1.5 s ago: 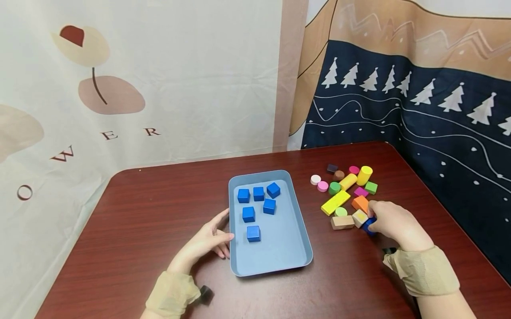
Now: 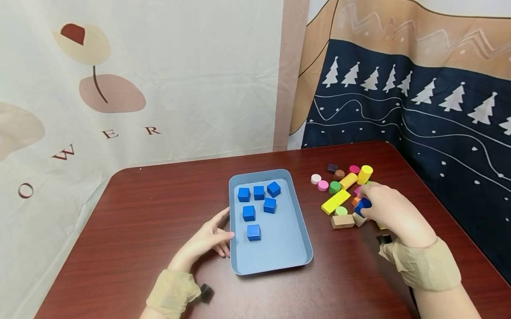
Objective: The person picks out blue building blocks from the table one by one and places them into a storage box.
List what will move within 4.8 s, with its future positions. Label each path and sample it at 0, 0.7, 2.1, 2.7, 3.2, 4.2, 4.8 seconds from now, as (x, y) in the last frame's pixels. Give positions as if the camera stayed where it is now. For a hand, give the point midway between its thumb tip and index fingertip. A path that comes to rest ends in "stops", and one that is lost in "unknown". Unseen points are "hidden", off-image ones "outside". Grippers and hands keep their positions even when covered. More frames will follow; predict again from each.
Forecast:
blue cube block: (363, 208) (341, 191) (280, 204) (273, 215) (273, 219) (274, 224) (274, 223)
right hand: (353, 206) (331, 193) (268, 210) (261, 217) (262, 220) (264, 226) (264, 227)

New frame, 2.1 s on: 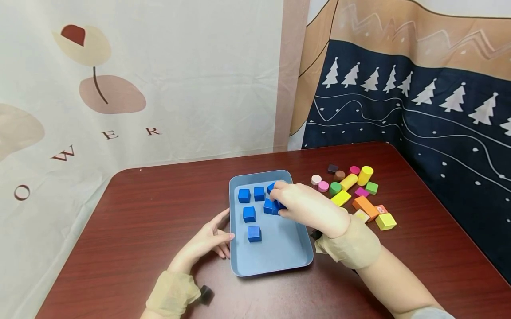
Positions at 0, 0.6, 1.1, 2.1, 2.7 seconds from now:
blue cube block: (280, 205) (273, 216) (273, 219) (274, 225) (274, 224)
right hand: (268, 210) (261, 217) (262, 221) (264, 227) (264, 227)

